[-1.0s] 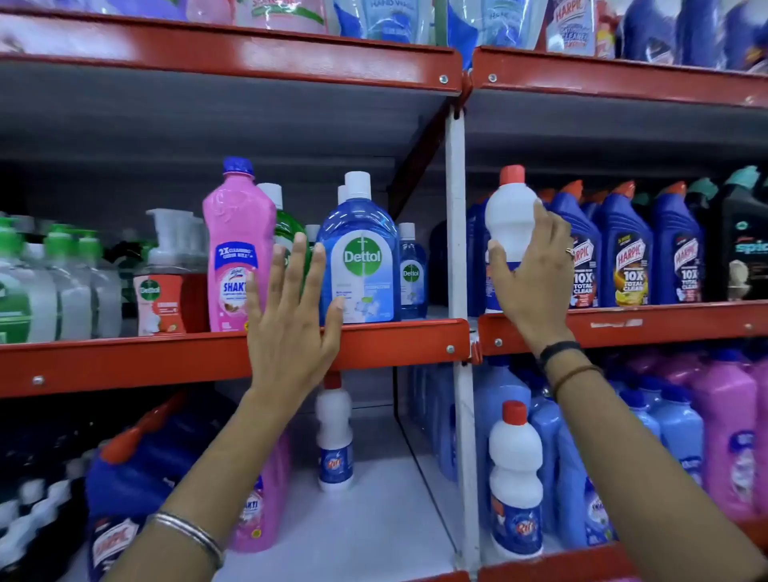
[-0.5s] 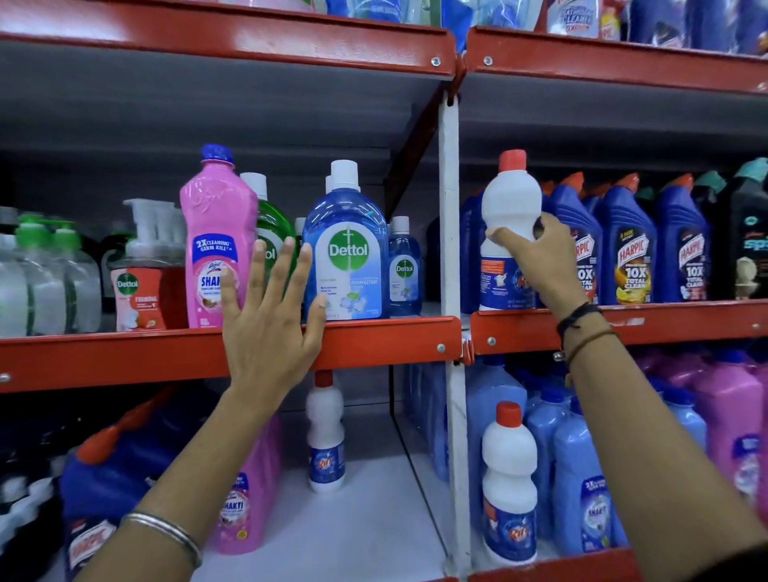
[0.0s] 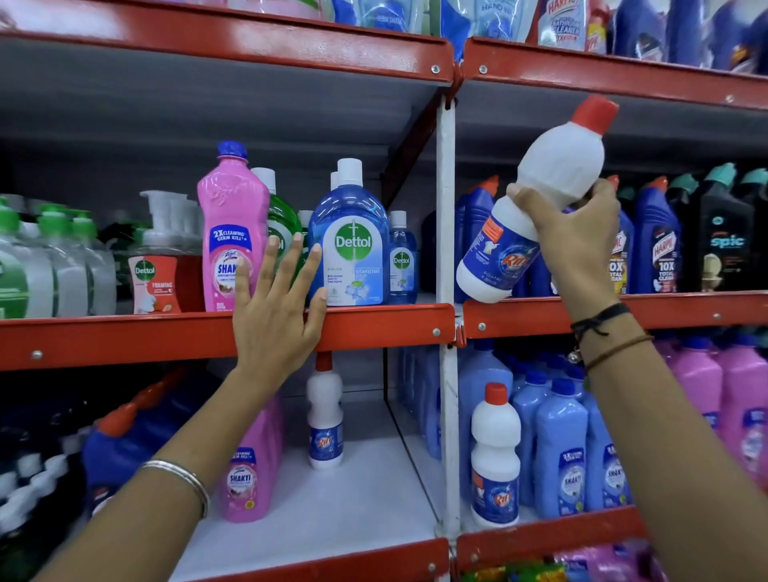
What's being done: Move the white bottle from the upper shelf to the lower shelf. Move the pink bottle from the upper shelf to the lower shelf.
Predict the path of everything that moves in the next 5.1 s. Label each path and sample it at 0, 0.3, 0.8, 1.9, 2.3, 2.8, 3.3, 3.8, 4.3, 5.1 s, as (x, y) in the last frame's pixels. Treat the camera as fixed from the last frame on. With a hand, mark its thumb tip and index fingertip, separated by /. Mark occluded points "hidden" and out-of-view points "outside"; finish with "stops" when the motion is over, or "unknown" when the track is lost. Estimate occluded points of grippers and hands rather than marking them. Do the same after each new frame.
white bottle with red cap: (536, 202) (490, 264) (358, 421) (322, 431) stops
white bottle with red cap: (494, 456) (494, 456) (494, 456) (494, 456) (494, 456) (493, 456) (462, 441) (334, 466) (320, 467) (317, 469)
left hand: (321, 288)/(310, 245) (291, 287)/(281, 243) (282, 291)/(274, 246) (286, 292)/(278, 247) (287, 292)/(279, 246) (286, 291)/(275, 243) (284, 293)/(274, 243) (284, 293)/(272, 244) (284, 294)/(274, 244) (182, 307)/(162, 252)
right hand: (514, 184)/(562, 178) (466, 248)/(508, 233) (328, 431)/(379, 390) (302, 435)/(338, 415) (449, 431)/(472, 425) (470, 451)/(513, 435) (442, 433)/(491, 412) (311, 464)/(356, 430) (296, 464)/(341, 435) (243, 309)/(283, 291)

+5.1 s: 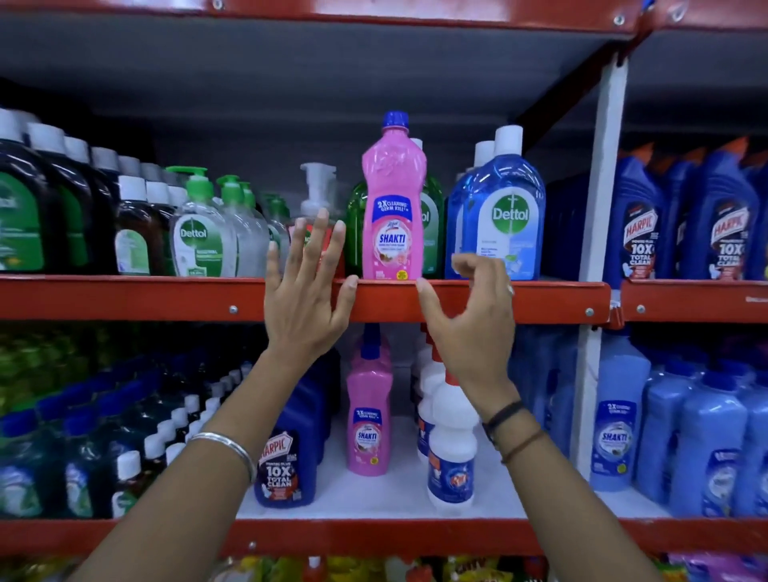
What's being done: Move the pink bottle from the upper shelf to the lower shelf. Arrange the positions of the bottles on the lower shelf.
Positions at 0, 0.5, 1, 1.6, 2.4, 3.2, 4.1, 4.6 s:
pink Shakti bottle with blue cap: (392, 199) (399, 194) (473, 198) (375, 420) (367, 431) stops
left hand: (349, 274)/(334, 222) (345, 277)/(324, 225) (347, 278)/(327, 228) (347, 277)/(330, 228) (347, 277)/(334, 230) (427, 441)/(423, 416) (421, 440)/(430, 423) (343, 447)/(341, 424)
right hand: (421, 278)/(453, 263) (356, 215)/(426, 199) (402, 221)/(496, 200) (333, 439)/(394, 413) (337, 446)/(391, 424) (518, 438)/(483, 436) (506, 435)/(464, 443) (424, 459)/(404, 440)

